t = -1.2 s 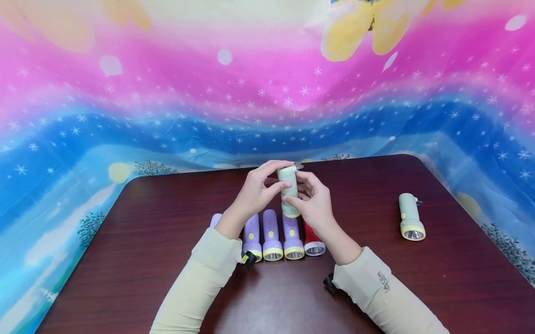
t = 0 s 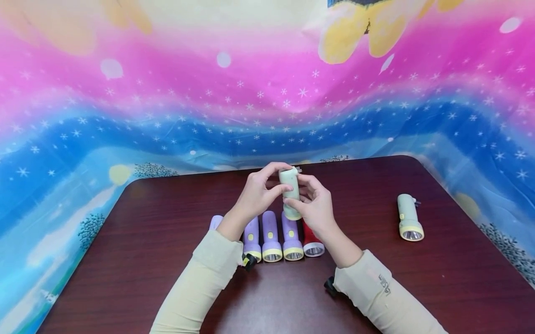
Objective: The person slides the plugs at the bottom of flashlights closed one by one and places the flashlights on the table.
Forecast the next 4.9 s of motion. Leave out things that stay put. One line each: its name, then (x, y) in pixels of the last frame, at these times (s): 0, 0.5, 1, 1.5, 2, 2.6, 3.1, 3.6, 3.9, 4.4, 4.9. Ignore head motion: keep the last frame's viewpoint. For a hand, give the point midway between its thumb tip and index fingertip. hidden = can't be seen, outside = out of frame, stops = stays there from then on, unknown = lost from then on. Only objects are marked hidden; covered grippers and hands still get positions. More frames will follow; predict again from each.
pale green flashlight with yellow rim: (291, 194) (291, 194) (290, 193) (290, 193) (289, 193) (291, 195) (303, 194) (313, 195) (318, 194) (330, 198) (335, 209)
left hand: (295, 178) (294, 178) (293, 178) (291, 177) (289, 177) (294, 180) (287, 179) (277, 189) (270, 196) (262, 215) (266, 225)
right hand: (291, 187) (291, 187) (291, 186) (290, 186) (289, 186) (292, 190) (305, 190) (317, 189) (321, 188) (333, 190) (339, 201)

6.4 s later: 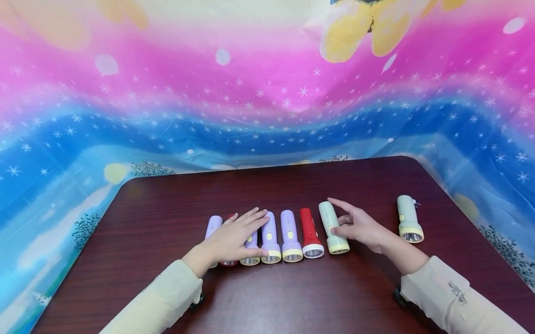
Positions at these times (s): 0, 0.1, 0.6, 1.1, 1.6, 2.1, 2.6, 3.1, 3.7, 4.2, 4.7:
right hand: (333, 215) (332, 216) (326, 220) (330, 220) (334, 221) (364, 210) (406, 203) (419, 206) (416, 208) (408, 209) (400, 207)

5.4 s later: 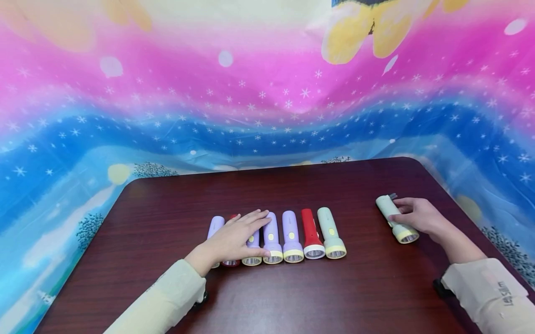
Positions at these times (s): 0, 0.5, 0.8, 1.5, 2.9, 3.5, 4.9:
pale green flashlight with yellow rim: (396, 219) (397, 218) (392, 215) (381, 210) (346, 208) (328, 205) (302, 205)
right hand: (396, 211) (396, 209) (392, 207) (380, 201) (347, 197) (330, 195) (305, 195)

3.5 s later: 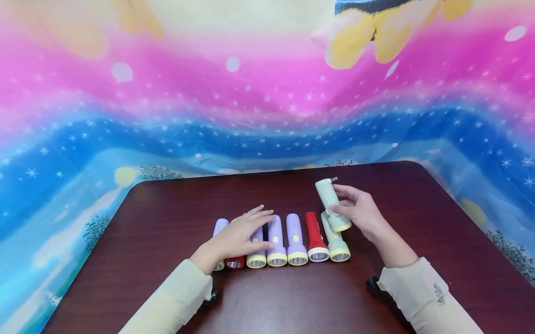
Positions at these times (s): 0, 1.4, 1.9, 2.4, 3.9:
pale green flashlight with yellow rim: (333, 205) (306, 205) (303, 207) stops
left hand: (278, 232) (304, 186) (304, 187) (303, 191) (297, 196)
right hand: (334, 197) (309, 197) (306, 199) stops

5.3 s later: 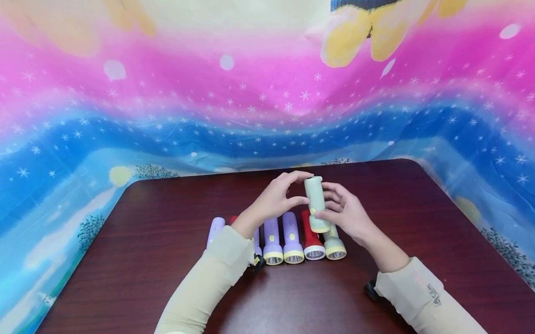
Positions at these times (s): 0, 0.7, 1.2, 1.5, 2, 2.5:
pale green flashlight with yellow rim: (317, 204) (341, 207) (348, 218) (351, 222) (350, 227) (350, 230)
left hand: (314, 188) (340, 191) (347, 201) (350, 205) (350, 210) (350, 213)
right hand: (320, 198) (344, 202) (353, 214) (355, 216) (355, 220) (355, 221)

